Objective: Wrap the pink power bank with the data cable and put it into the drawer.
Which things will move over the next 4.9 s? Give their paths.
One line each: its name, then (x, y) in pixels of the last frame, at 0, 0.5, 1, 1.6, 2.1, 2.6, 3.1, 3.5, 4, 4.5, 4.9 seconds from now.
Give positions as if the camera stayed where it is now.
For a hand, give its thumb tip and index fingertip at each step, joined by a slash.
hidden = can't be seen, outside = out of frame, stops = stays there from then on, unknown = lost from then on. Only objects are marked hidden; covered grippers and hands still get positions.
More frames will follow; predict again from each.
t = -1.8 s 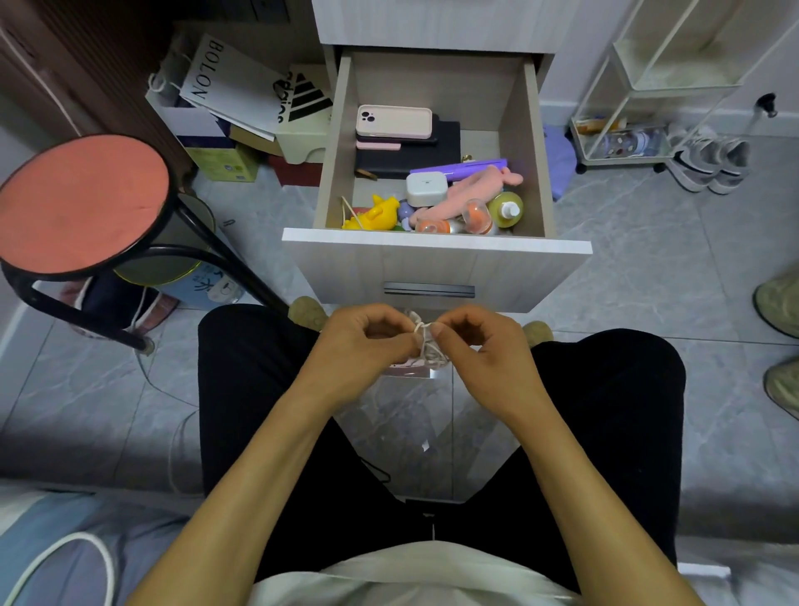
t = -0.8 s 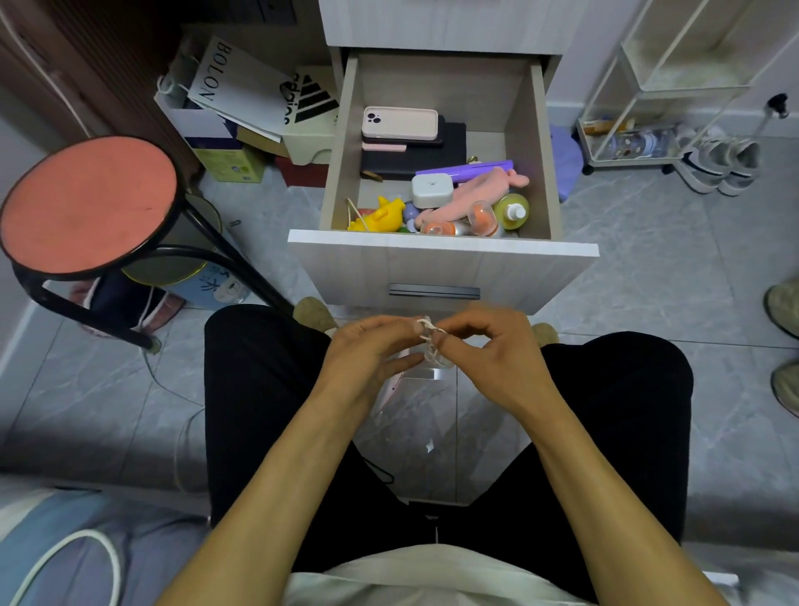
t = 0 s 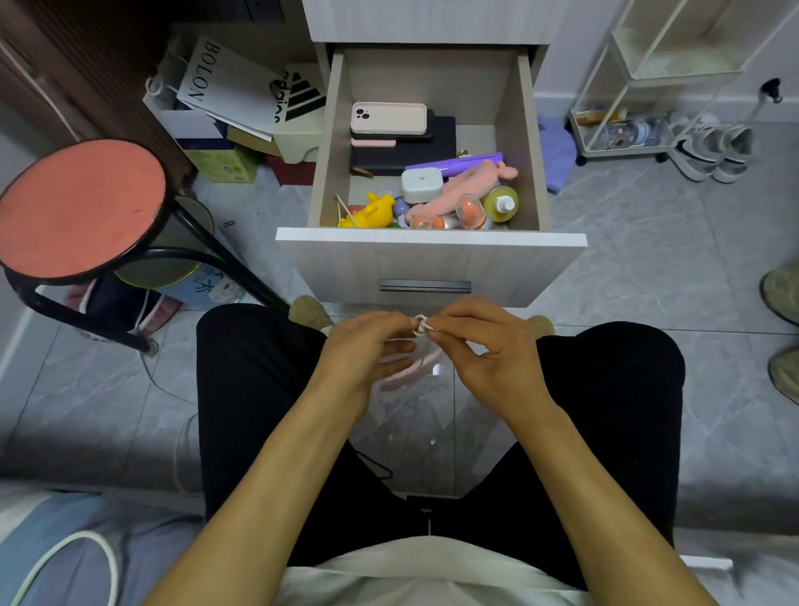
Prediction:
pink power bank: (409, 374) (434, 372) (406, 382) (422, 367) (413, 395) (432, 367) (421, 382) (420, 363) (414, 383) (415, 360) (433, 391)
left hand: (419, 320)/(418, 323) (410, 315)/(410, 321) (404, 306)/(404, 317) (398, 307)/(399, 315) (404, 310)/(402, 317) (422, 339)/(420, 328) (426, 324)/(431, 320) (421, 318)/(425, 315) (405, 311)/(413, 315) (405, 322)/(414, 324) (406, 324)/(413, 326)
right hand: (433, 327)/(428, 316) (436, 320)/(434, 315) (421, 326)/(413, 324) (437, 307)/(431, 310) (423, 327)/(427, 310) (436, 324)/(444, 311) (435, 320)/(445, 308) (429, 316)/(427, 315) (428, 317)/(428, 318) (429, 331)/(418, 323) (439, 319)/(436, 308)

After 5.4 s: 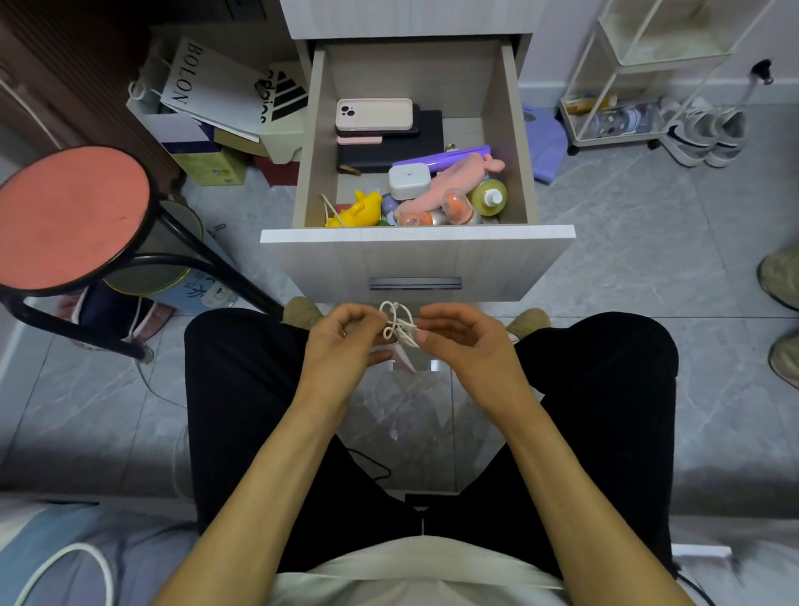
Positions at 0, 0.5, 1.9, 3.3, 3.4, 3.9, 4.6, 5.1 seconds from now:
white data cable: (398, 325) (408, 321) (403, 320) (403, 334) (405, 339) (413, 346) (412, 342) (415, 336)
pink power bank: (403, 359) (423, 396) (406, 355) (394, 408) (403, 416) (426, 376) (412, 405) (401, 361)
left hand: (381, 316)/(386, 317) (392, 310)/(388, 314) (393, 303)/(398, 314) (411, 333)/(408, 327) (411, 338)/(406, 331) (412, 340)/(412, 339) (404, 328)/(410, 323) (407, 321)/(418, 314)
right hand: (416, 333)/(420, 314) (426, 314)/(420, 320) (419, 308)/(420, 320) (416, 331)/(411, 312) (418, 327)/(412, 311) (416, 339)/(415, 327) (415, 334)/(419, 322) (421, 323)/(421, 310)

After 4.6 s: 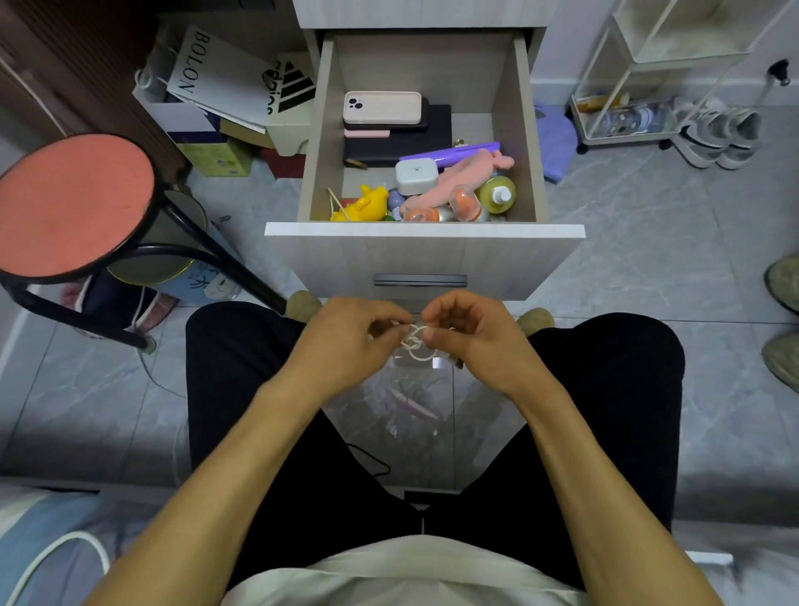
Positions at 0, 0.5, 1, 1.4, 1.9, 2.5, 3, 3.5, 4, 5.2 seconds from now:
white data cable: (416, 341) (419, 335) (416, 342) (416, 318) (406, 318) (413, 331) (413, 318) (398, 319) (403, 330) (411, 317)
pink power bank: (415, 405) (405, 360) (412, 385) (414, 392) (417, 402) (421, 413) (429, 402) (438, 391) hidden (408, 406)
left hand: (408, 326)/(415, 322) (411, 319)/(423, 313) (409, 315)/(421, 309) (402, 306)/(410, 306) (387, 304)/(395, 304) (390, 300)/(389, 309) (367, 297)/(371, 303) (352, 289)/(358, 290) (365, 292)/(370, 292) (399, 309)/(401, 313)
right hand: (419, 332)/(424, 321) (425, 322)/(426, 309) (423, 338)/(424, 328) (425, 308)/(438, 303) (419, 315)/(429, 310) (419, 321)/(418, 311) (433, 312)/(433, 305) (412, 329)/(404, 318) (396, 342)/(411, 338) (430, 300)/(420, 300)

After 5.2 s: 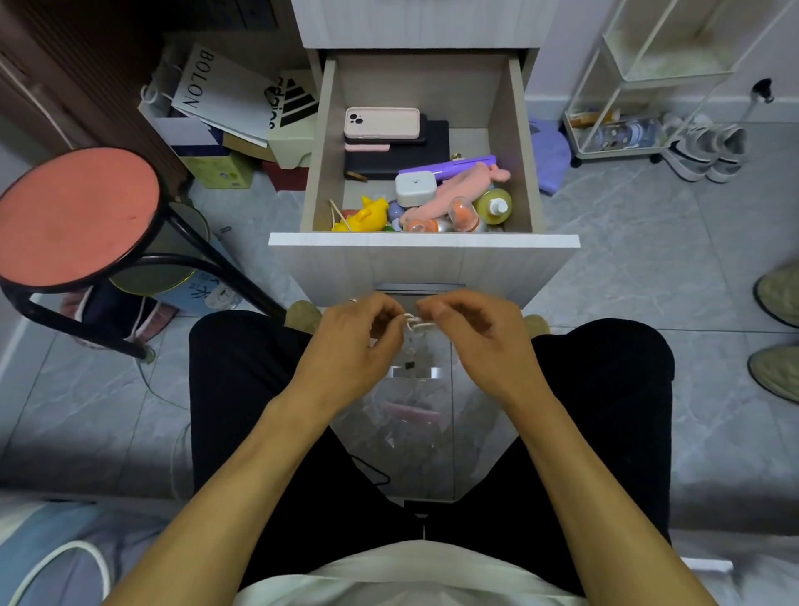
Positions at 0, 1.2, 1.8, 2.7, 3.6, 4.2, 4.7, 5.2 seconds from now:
pink power bank: (411, 411) (418, 419) (412, 410) (404, 399) (440, 390) (388, 391) (405, 369) (406, 427)
left hand: (402, 316)/(403, 320) (385, 304)/(396, 310) (395, 315)/(396, 327) (402, 315)/(411, 312) (404, 328)/(412, 331) (382, 327)/(385, 332) (373, 325)/(375, 328) (396, 325)/(399, 316)
right hand: (432, 306)/(422, 307) (422, 318)/(422, 315) (412, 320)/(409, 330) (414, 326)/(417, 331) (415, 337)/(414, 345) (447, 309)/(437, 323) (406, 331)/(395, 324) (411, 321)/(403, 323)

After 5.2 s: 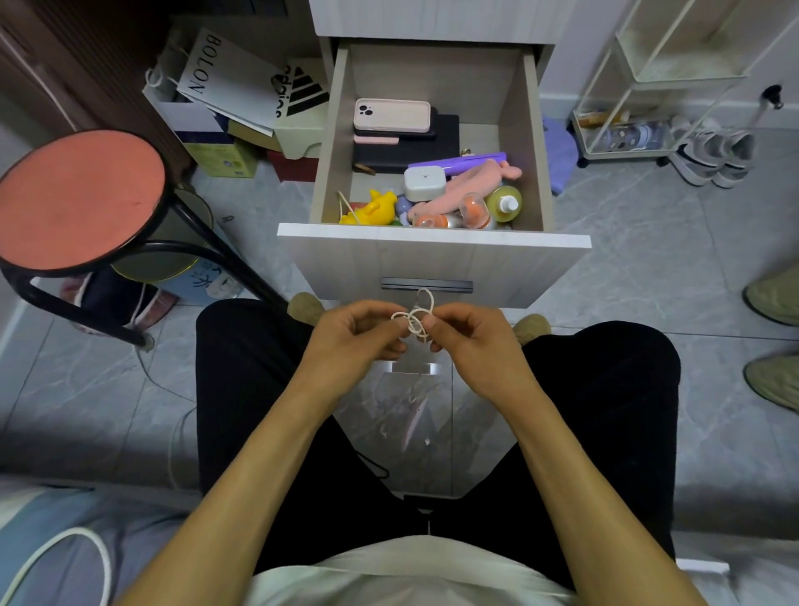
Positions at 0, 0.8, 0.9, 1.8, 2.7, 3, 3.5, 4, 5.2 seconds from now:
white data cable: (416, 320) (419, 321) (422, 320) (413, 329) (420, 331) (415, 328) (414, 321) (416, 323) (422, 336)
pink power bank: (413, 422) hidden hidden hidden (428, 427) (412, 391) (412, 415) (412, 441) (421, 439)
left hand: (406, 320)/(409, 311) (405, 311)/(396, 313) (409, 321)/(408, 311) (400, 320)/(407, 312) (408, 314)/(420, 312) (393, 322)/(409, 290) (387, 301)/(403, 301) (392, 306)/(404, 306) (409, 322)/(419, 329)
right hand: (421, 317)/(414, 319) (428, 322)/(424, 343) (431, 318)/(427, 340) (426, 329)/(420, 324) (427, 321)/(428, 326) (427, 321)/(430, 326) (428, 316)/(422, 330) (433, 312)/(418, 330) (434, 322)/(426, 321)

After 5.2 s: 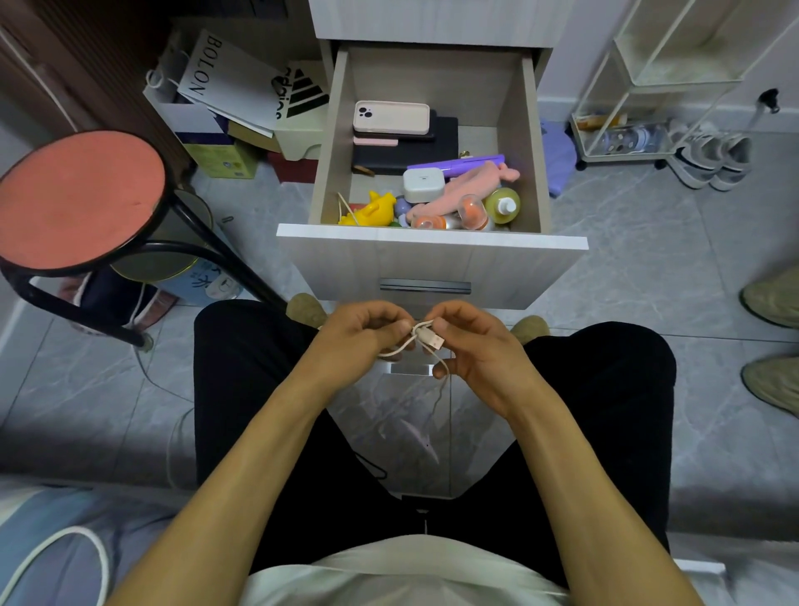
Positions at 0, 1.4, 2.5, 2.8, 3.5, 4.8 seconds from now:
white data cable: (419, 336) (412, 352) (414, 331) (411, 317) (425, 321) (414, 327)
pink power bank: (418, 439) (411, 438) (412, 425) (391, 432) (403, 361) (396, 395)
left hand: (407, 322)/(417, 329) (380, 303)/(387, 303) (425, 330)/(425, 325) (408, 324)/(411, 329) (404, 316)/(404, 319) (402, 318)/(409, 300)
right hand: (432, 323)/(424, 321) (425, 347)/(429, 348) (431, 318)/(432, 308) (438, 328)/(435, 316) (427, 319)/(422, 318) (421, 323)/(416, 315)

